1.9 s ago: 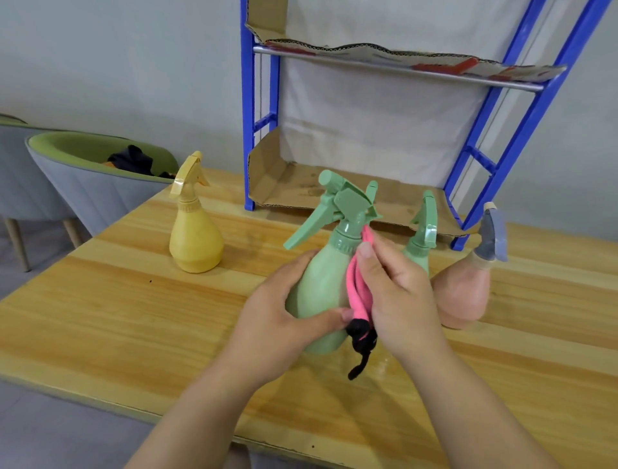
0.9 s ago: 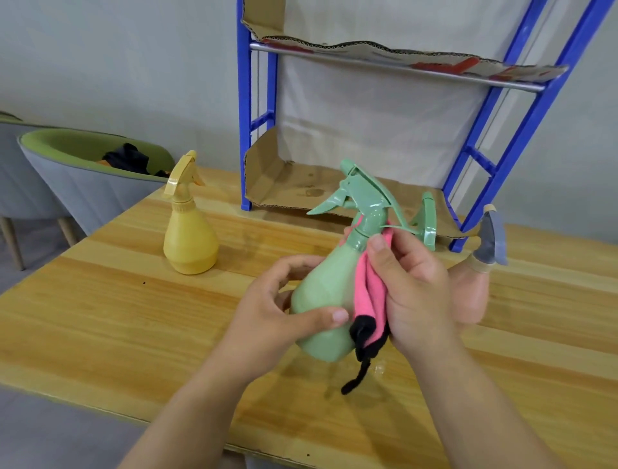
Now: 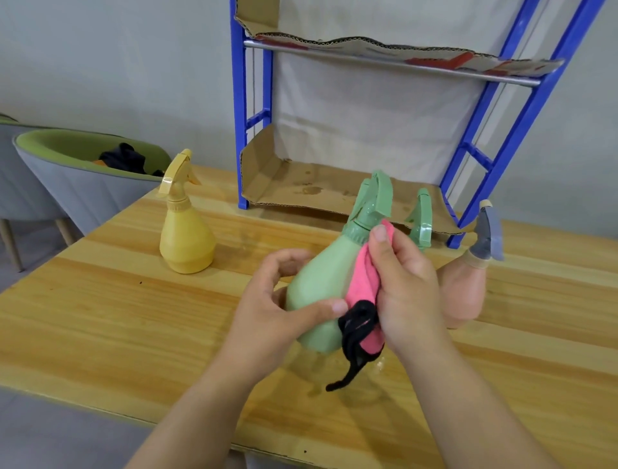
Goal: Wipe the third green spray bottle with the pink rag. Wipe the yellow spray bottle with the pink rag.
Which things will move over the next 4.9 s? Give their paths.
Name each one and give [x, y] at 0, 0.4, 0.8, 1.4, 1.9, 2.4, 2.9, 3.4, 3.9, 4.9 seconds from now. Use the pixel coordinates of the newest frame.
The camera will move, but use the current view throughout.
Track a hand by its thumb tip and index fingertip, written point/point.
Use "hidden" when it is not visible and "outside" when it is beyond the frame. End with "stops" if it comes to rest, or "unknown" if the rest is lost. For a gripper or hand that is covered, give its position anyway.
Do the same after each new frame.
green spray bottle: [338, 266] [341, 267] [337, 281] [289, 265] [281, 257] [280, 252] [290, 238] stops
yellow spray bottle: [183, 220] [183, 220] [183, 220] [183, 220] [183, 220] [183, 220] [183, 220] [183, 220] [182, 220] [221, 302]
pink rag with black trim: [364, 293] [364, 299] [366, 305] [339, 314] [342, 313] [349, 323] [348, 317] [293, 310] [236, 300] [283, 344]
left hand: [345, 314]/[322, 257] [334, 295]/[330, 256] [331, 316]/[344, 280] [300, 293]/[278, 253] [295, 283]/[266, 244] [285, 287]/[262, 244] [297, 270]/[271, 236] [217, 273]/[206, 262] [189, 227]/[167, 206] [238, 313]/[216, 283]
right hand: [368, 227]/[347, 238] [367, 227]/[341, 239] [360, 228]/[328, 238] [337, 262]/[323, 263] [332, 271]/[321, 279] [338, 274]/[330, 300] [346, 300]/[325, 260] [287, 281]/[299, 276] [210, 269]/[240, 245] [283, 276]/[265, 267]

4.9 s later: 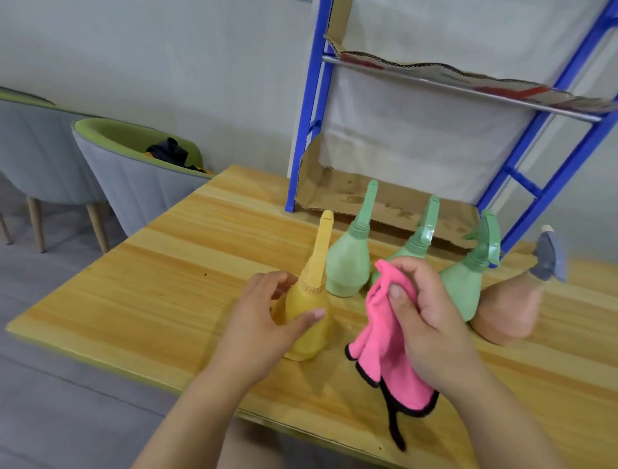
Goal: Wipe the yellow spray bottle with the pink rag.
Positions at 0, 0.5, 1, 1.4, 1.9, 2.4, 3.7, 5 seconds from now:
yellow spray bottle: [308, 300] [316, 302] [314, 308] [315, 301] [318, 292] [323, 299] [321, 290] [343, 288]
pink rag with black trim: [389, 343] [354, 265] [336, 297] [358, 269] [344, 299] [348, 295] [384, 318] [406, 340]
left hand: [325, 312]/[303, 281] [323, 300]/[323, 272] [317, 292]/[321, 268] [316, 289]/[324, 267] [327, 267]/[337, 240] [341, 274]/[332, 244] [329, 250]/[339, 231] [331, 255]/[338, 227]
right hand: [385, 281]/[373, 271] [335, 227]/[328, 221] [316, 269]/[306, 259] [335, 228]/[328, 215] [332, 258]/[332, 263] [340, 247]/[341, 251] [366, 271]/[351, 260] [383, 292]/[380, 280]

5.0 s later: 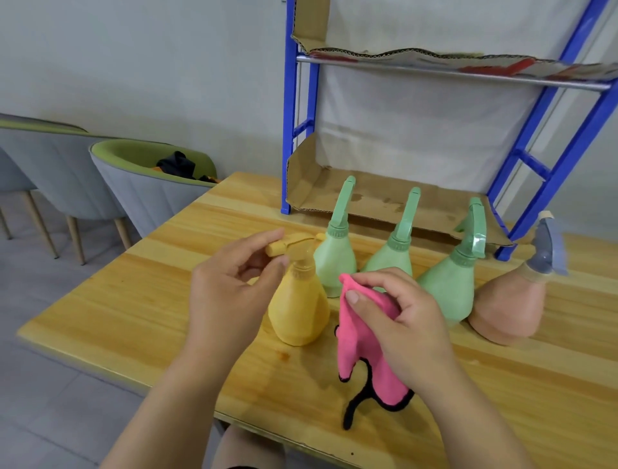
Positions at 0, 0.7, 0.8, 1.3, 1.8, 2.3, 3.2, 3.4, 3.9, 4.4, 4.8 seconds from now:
yellow spray bottle: [300, 288] [279, 289] [277, 290] [282, 291] [288, 284] [294, 285] [276, 299] [270, 297] [264, 291] [276, 297] [282, 301]
pink rag with black trim: [367, 340] [303, 295] [299, 297] [307, 309] [319, 309] [325, 319] [300, 336] [300, 323] [290, 328] [322, 353] [324, 358]
left hand: [287, 255]/[286, 228] [281, 266]/[282, 233] [281, 265]/[282, 233] [297, 258]/[286, 228] [290, 249]/[289, 230] [290, 249]/[291, 232] [291, 273]/[289, 240] [282, 265]/[290, 239] [276, 263]/[283, 240] [243, 289]/[260, 265] [293, 337]/[283, 280]
right hand: [345, 292]/[340, 279] [300, 257]/[303, 249] [295, 261]/[297, 254] [302, 274]/[303, 267] [314, 268]/[316, 265] [323, 274]/[326, 272] [294, 287]/[290, 272] [292, 266]/[286, 256] [290, 262]/[273, 267] [314, 312]/[302, 286] [320, 322]/[308, 298]

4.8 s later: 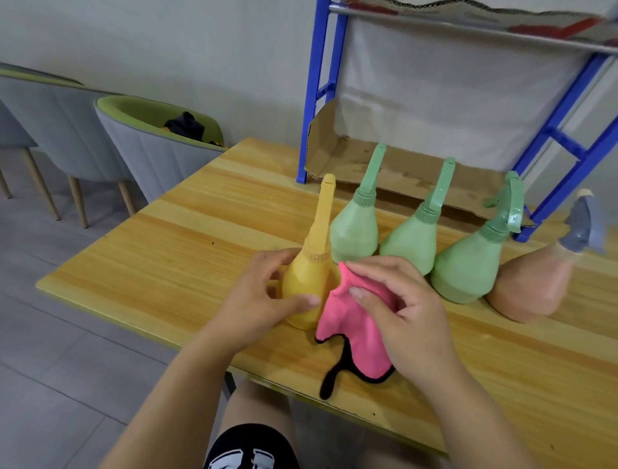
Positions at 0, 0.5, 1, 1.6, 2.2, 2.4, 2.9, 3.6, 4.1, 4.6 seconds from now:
yellow spray bottle: [312, 265] [309, 261] [322, 245] [360, 234] [413, 221] [424, 221] [447, 223] [458, 217] [497, 205] [472, 209]
pink rag with black trim: [355, 322] [350, 308] [345, 284] [368, 272] [439, 266] [439, 261] [465, 268] [462, 260] [517, 254] [496, 245]
left hand: [323, 301]/[311, 245] [324, 283]/[321, 261] [329, 269]/[335, 237] [355, 253]/[341, 225] [386, 260]/[373, 223] [405, 239]/[388, 213] [405, 254]/[408, 230] [415, 263]/[398, 228] [448, 275]/[419, 215] [435, 274]/[412, 219]
right hand: [350, 288]/[342, 262] [337, 273]/[348, 262] [350, 255]/[345, 221] [378, 241]/[375, 197] [446, 213]/[407, 181] [451, 211]/[423, 192] [478, 208]/[443, 181] [480, 210]/[459, 203] [523, 192]/[498, 196] [494, 182]/[461, 183]

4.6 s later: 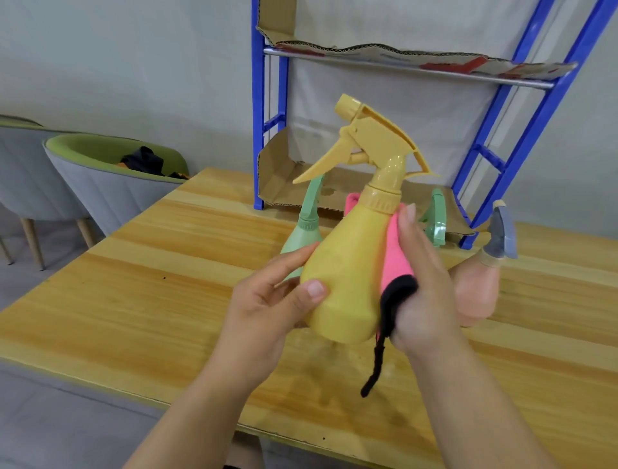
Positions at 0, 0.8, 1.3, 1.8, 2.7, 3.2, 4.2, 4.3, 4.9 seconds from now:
yellow spray bottle: [363, 234] [355, 248] [343, 247] [332, 229] [363, 223] [339, 232] [354, 230] [351, 230] [358, 233]
pink rag with black trim: [394, 263] [375, 271] [394, 295] [372, 282] [399, 284] [382, 280] [371, 284] [363, 286] [371, 281]
left hand: [334, 296]/[327, 244] [330, 283]/[331, 246] [347, 291]/[334, 241] [339, 272]/[331, 238] [347, 258]/[348, 234] [351, 269]/[341, 241] [361, 286]/[334, 242] [361, 294]/[335, 234] [373, 289]/[344, 246]
right hand: [387, 207]/[357, 210] [382, 218]/[344, 221] [383, 251]/[339, 233] [360, 271]/[362, 222] [400, 230]/[365, 228] [380, 230]/[343, 230] [388, 250]/[367, 221] [375, 250]/[360, 217] [383, 250]/[370, 218]

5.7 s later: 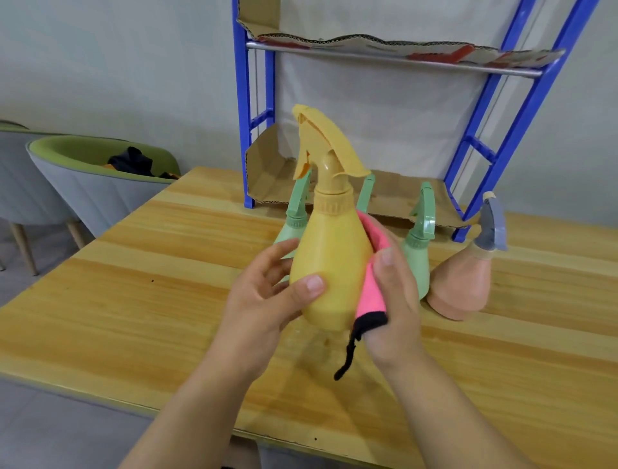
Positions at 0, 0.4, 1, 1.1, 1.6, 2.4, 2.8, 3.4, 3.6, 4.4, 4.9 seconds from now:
yellow spray bottle: [334, 234] [307, 237] [236, 241] [231, 244] [236, 242] [238, 224] stops
pink rag with black trim: [371, 290] [348, 283] [306, 302] [306, 301] [295, 293] [294, 295] [339, 317] [393, 346] [399, 346] [421, 354] [466, 372]
left hand: [328, 290]/[310, 238] [323, 293]/[324, 258] [257, 271]/[238, 243] [251, 271]/[227, 245] [247, 270]/[225, 234] [254, 257]/[242, 237] [335, 322]/[341, 305] [379, 341]/[383, 348] [378, 330]/[388, 326] [393, 335]/[418, 327] [431, 343]/[413, 348]
right hand: [375, 246]/[345, 210] [357, 243]/[329, 220] [291, 265]/[294, 258] [287, 269]/[294, 256] [281, 260]/[283, 252] [300, 280]/[310, 252] [337, 289]/[350, 264] [395, 330]/[423, 308] [406, 330]/[433, 306] [453, 315]/[417, 281] [489, 337]/[502, 339]

